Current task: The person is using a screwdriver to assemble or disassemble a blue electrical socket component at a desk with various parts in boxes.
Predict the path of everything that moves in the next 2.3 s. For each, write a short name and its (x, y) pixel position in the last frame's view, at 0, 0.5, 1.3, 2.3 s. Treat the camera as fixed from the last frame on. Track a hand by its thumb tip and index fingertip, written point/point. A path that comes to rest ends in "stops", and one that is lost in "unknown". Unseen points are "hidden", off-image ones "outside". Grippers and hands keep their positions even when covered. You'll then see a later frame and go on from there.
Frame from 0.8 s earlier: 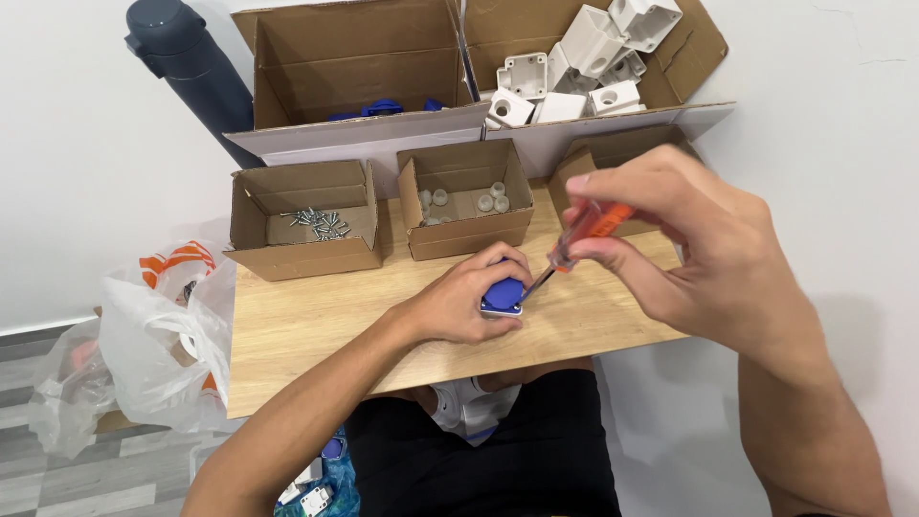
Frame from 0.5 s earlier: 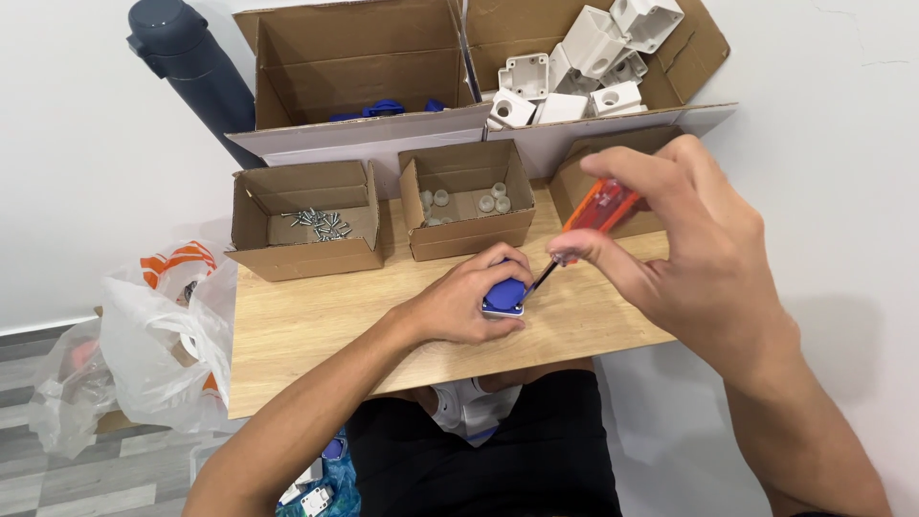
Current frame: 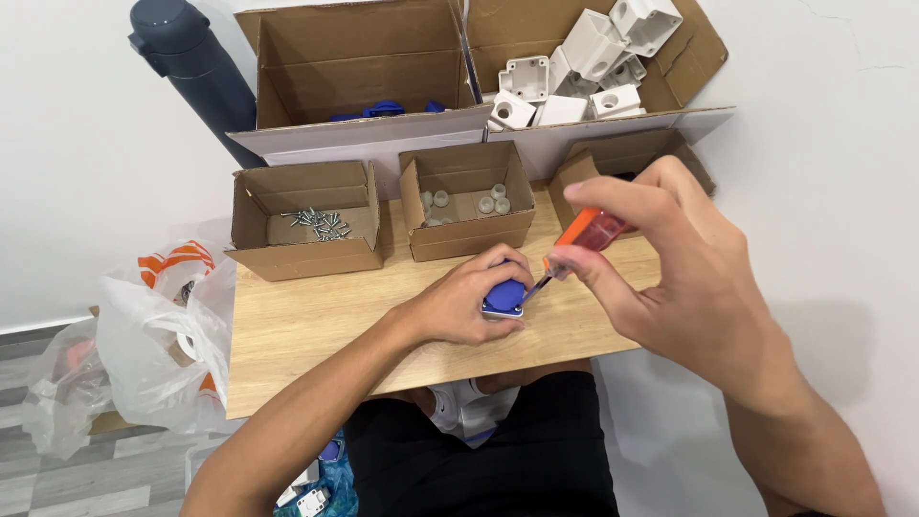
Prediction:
right hand: (558, 249)/(580, 195) (594, 237)/(571, 183) (576, 249)/(569, 179) (566, 255)/(556, 181)

